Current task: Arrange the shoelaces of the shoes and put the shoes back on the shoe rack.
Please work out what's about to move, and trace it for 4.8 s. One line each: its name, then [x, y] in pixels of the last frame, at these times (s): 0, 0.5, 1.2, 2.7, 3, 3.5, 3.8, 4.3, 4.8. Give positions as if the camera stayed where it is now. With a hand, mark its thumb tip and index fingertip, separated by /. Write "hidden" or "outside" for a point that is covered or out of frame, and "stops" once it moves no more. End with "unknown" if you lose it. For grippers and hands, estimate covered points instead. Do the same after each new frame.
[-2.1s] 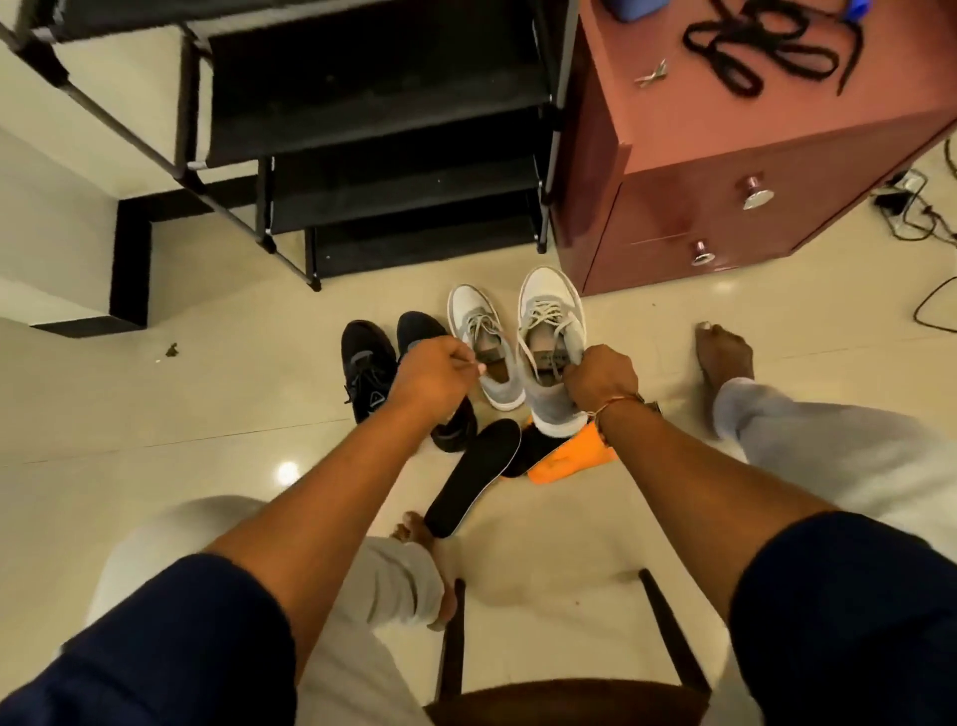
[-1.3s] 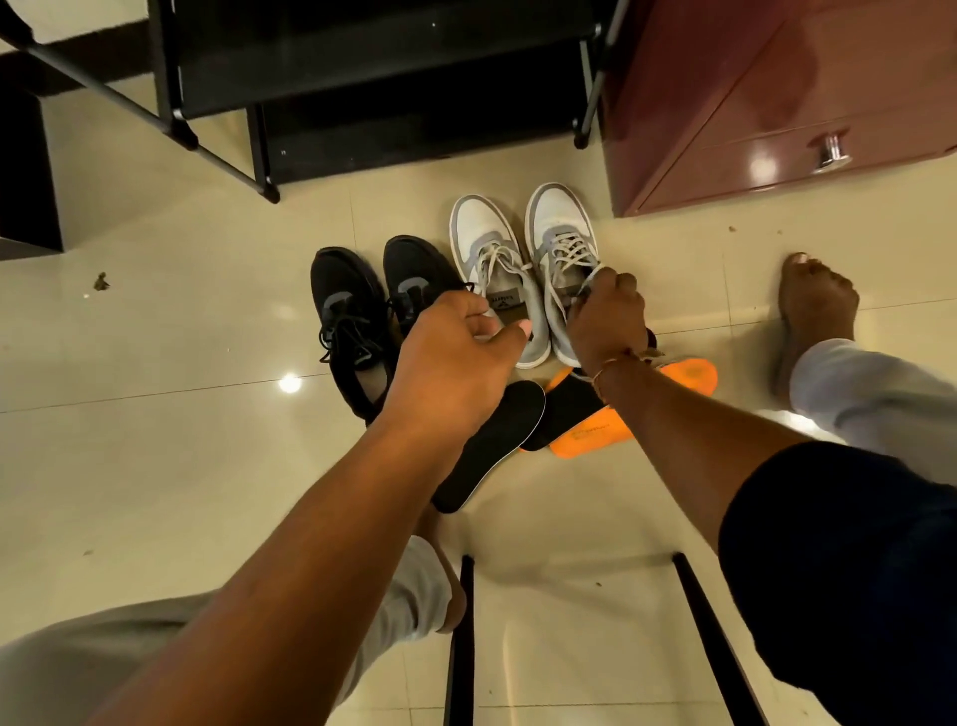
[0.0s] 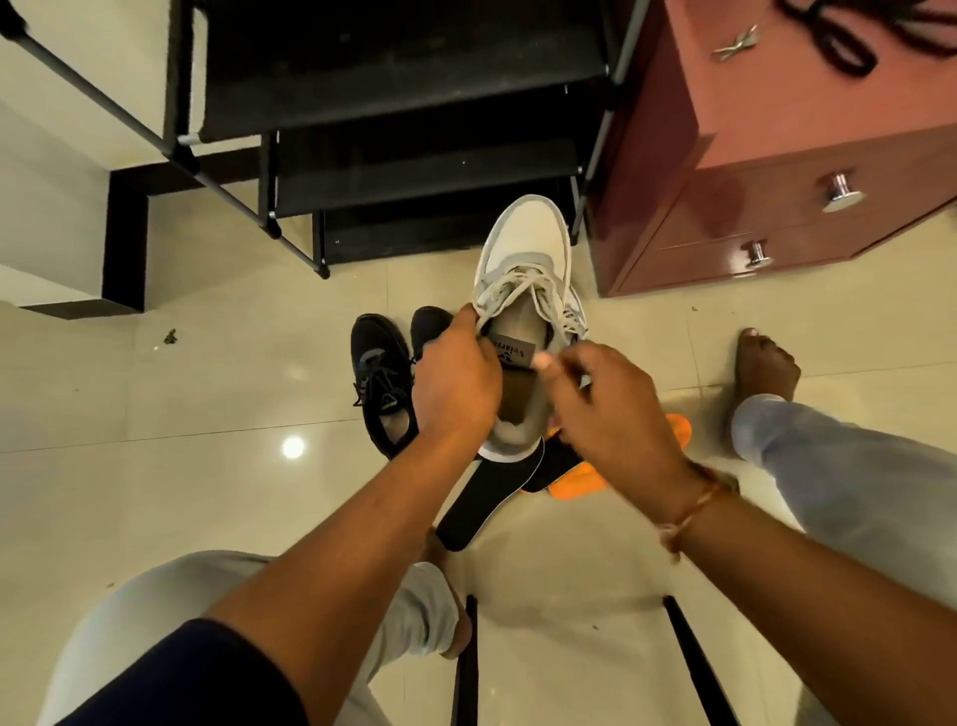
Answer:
white and grey sneaker: [519, 317] [517, 316] [523, 315] [513, 331] [514, 325] [538, 332] [553, 339] [506, 316] [517, 305]
left hand: [478, 326]/[481, 321] [470, 325]/[472, 297] [480, 315]/[481, 294] [512, 299]/[474, 278] [485, 320]/[490, 301] [515, 336]/[531, 296] [522, 345]/[538, 301] [467, 304]/[468, 289] [474, 311]/[470, 274]
right hand: [528, 358]/[545, 382] [567, 281]/[562, 290] [526, 340]/[531, 313] [544, 332]/[532, 268] [532, 336]/[520, 276] [532, 300]/[528, 307] [559, 294]/[546, 302] [505, 329]/[491, 343] [511, 364]/[505, 382]

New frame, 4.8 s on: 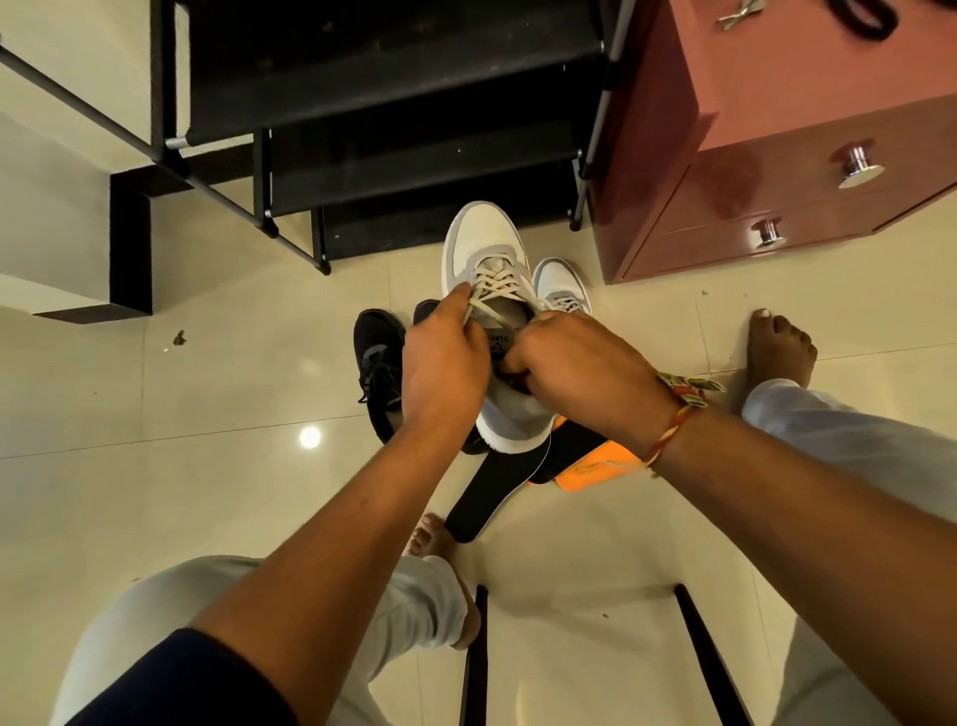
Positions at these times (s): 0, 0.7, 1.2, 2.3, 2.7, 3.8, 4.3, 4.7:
white and grey sneaker: [498, 317] hidden [424, 312] [514, 388] stops
black sneaker: [426, 311] [426, 311] [426, 311] [420, 352] [368, 322] [440, 270] [435, 275] [446, 272]
left hand: [467, 312]/[462, 273] [465, 335]/[451, 304] [445, 369]/[421, 345] [432, 379]/[417, 359] [446, 358]/[416, 347] [425, 298]/[425, 266] [413, 305]/[412, 268] [423, 298]/[420, 256]
right hand: [505, 368]/[502, 383] [541, 354]/[546, 349] [522, 345]/[533, 334] [459, 405]/[475, 410] [462, 379]/[470, 386] [480, 281]/[494, 248] [584, 206]/[558, 222] [496, 252]/[501, 235]

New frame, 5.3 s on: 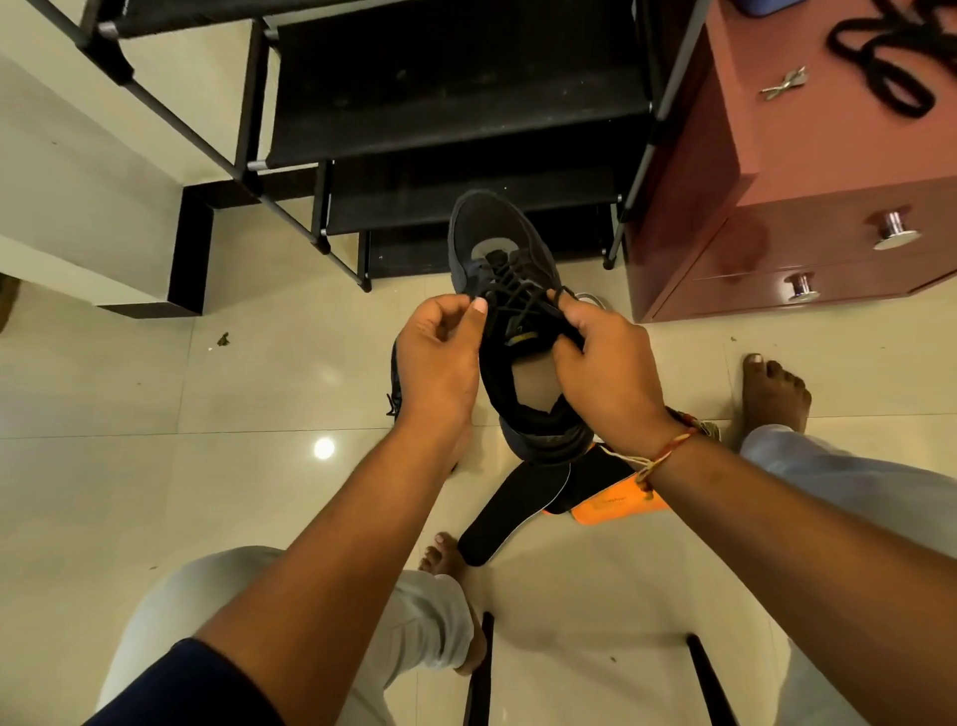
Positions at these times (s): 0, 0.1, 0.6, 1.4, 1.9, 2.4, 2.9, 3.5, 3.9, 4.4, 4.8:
black sneaker: [516, 319] [525, 331] [518, 339] [506, 328] [510, 316] [538, 358] [507, 341] [485, 331] [522, 317] [525, 317] [479, 316]
left hand: [475, 300]/[482, 299] [452, 285]/[456, 286] [398, 251]/[407, 251] [492, 344]/[485, 307] [486, 339]/[479, 285] [514, 377]/[527, 322] [473, 350]/[469, 300] [455, 332]/[450, 300] [490, 334]/[481, 286] [487, 331]/[481, 283] [442, 318]/[436, 283]
right hand: [566, 333]/[555, 282] [572, 338]/[561, 291] [570, 350]/[551, 305] [539, 306]/[538, 321] [604, 282]/[585, 288] [516, 330]/[525, 323] [557, 298]/[545, 278] [516, 369]/[490, 368] [536, 394]/[522, 394] [532, 309]/[544, 271] [525, 346]/[499, 343]

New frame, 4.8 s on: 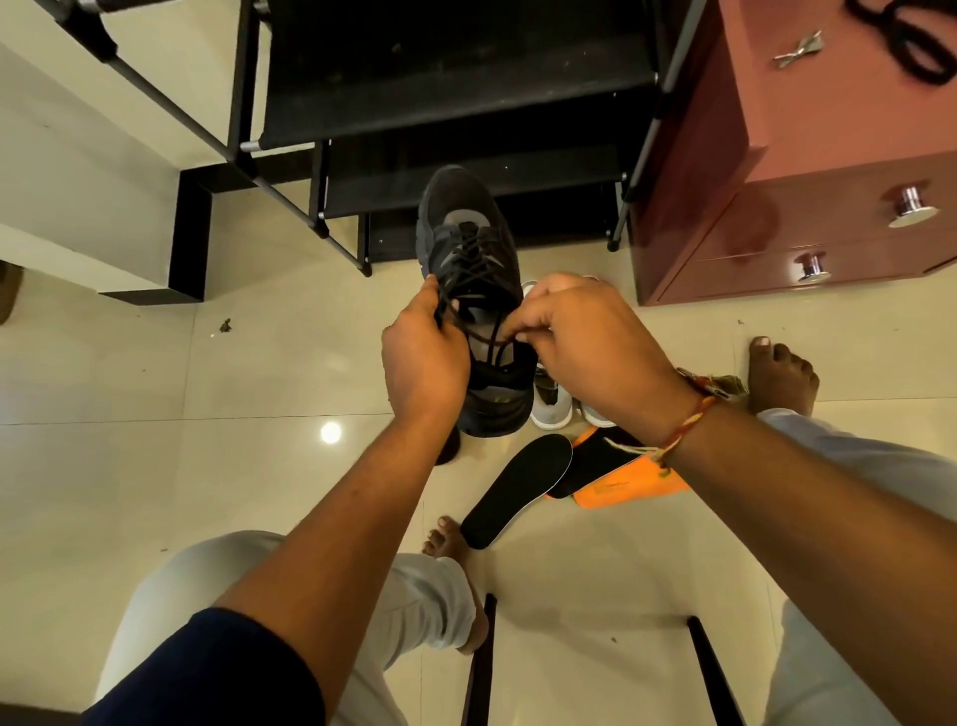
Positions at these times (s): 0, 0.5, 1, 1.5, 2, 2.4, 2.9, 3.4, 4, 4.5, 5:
black sneaker: [476, 299] [500, 310] [478, 327] [400, 364] [417, 352] [488, 433] stops
black sneaker: [449, 446] [449, 446] [449, 446] [449, 446] [406, 367] [405, 368] [328, 368] [555, 334] [532, 221] [471, 218] [469, 271]
left hand: [438, 302]/[432, 265] [457, 307]/[456, 269] [477, 329]/[480, 286] [435, 436]/[419, 422] [412, 390]/[423, 400] [409, 385]/[414, 386] [373, 353]/[377, 352] [499, 311]/[518, 312] [505, 303]/[498, 302] [431, 288]/[424, 251] [410, 312]/[399, 263]
right hand: [523, 330]/[496, 327] [532, 356]/[502, 366] [534, 360]/[542, 358] [499, 399]/[512, 387] [501, 400]/[510, 384] [495, 403]/[506, 389] [462, 412]/[483, 430] [517, 366]/[517, 335] [556, 284]/[548, 262] [514, 281]/[513, 273] [576, 218]/[563, 225]

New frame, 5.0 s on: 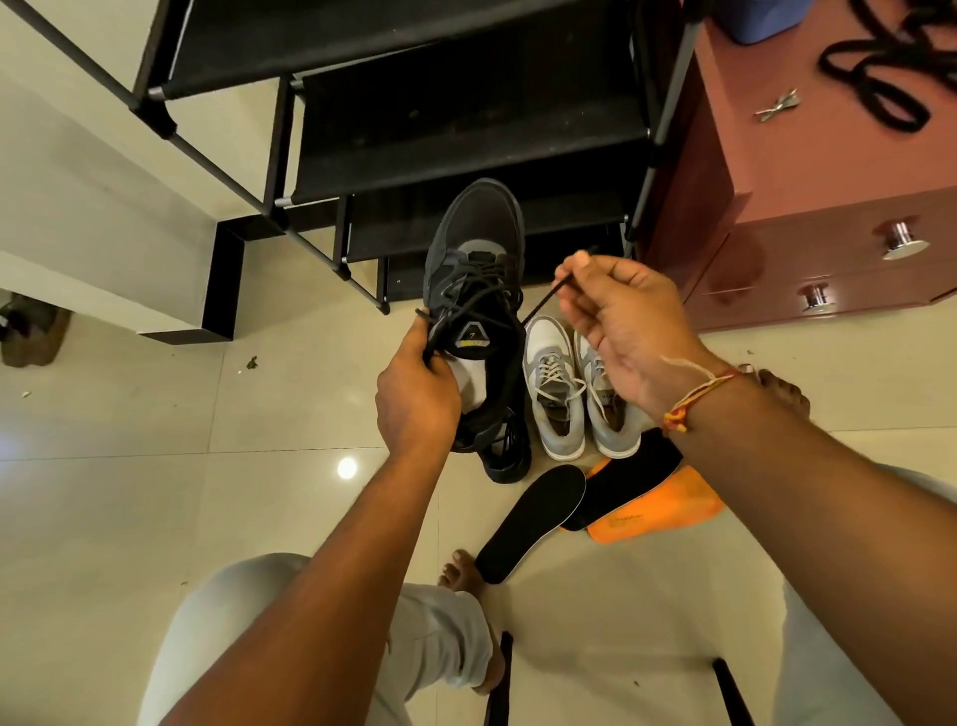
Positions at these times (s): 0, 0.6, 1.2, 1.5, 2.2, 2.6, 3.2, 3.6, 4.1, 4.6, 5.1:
black sneaker: [474, 314] [494, 302] [492, 346] [493, 353] [485, 335] [489, 339] [510, 344] [506, 340] [514, 352] [513, 378] [506, 364]
left hand: [426, 348]/[416, 304] [472, 342]/[442, 284] [371, 282]/[383, 275] [363, 273]/[376, 267] [466, 358]/[440, 303] [454, 359]/[425, 294] [470, 364]/[450, 287] [475, 351]/[479, 298] [454, 309]/[449, 288] [514, 357]/[487, 279] [486, 364]/[462, 312]
right hand: [576, 261]/[564, 267] [526, 344]/[526, 289] [561, 358]/[545, 289] [558, 359]/[546, 290] [522, 354]/[521, 304] [550, 307]/[543, 320] [540, 299]/[532, 302] [534, 349]/[534, 297] [573, 348]/[552, 317] [539, 353]/[521, 314] [537, 351]/[533, 307]

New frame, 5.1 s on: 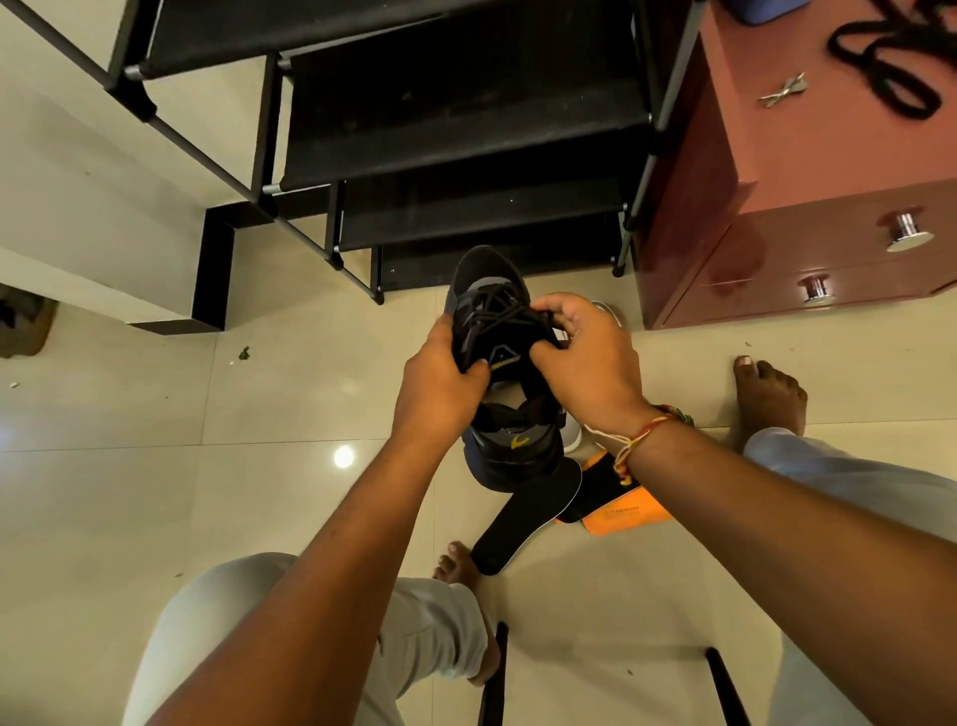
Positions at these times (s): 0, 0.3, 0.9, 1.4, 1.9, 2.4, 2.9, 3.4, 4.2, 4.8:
black sneaker: [501, 362] [505, 367] [516, 368] [525, 376] [491, 399] [497, 356] [491, 351] [484, 346] [492, 343] [493, 354]
left hand: [481, 359]/[456, 305] [468, 355]/[475, 302] [483, 363]/[502, 290] [488, 376]/[522, 301] [456, 381]/[452, 312] [472, 348]/[464, 289] [456, 337]/[443, 294] [444, 334]/[422, 291] [464, 339]/[444, 294] [454, 345]/[454, 303]
right hand: [533, 345]/[529, 300] [520, 312]/[526, 311] [528, 314]/[514, 322] [543, 324]/[534, 328] [580, 273]/[566, 265] [535, 399]/[519, 396] [519, 392]/[491, 404] [508, 346]/[524, 329] [527, 370]/[516, 353] [521, 323]/[511, 317]

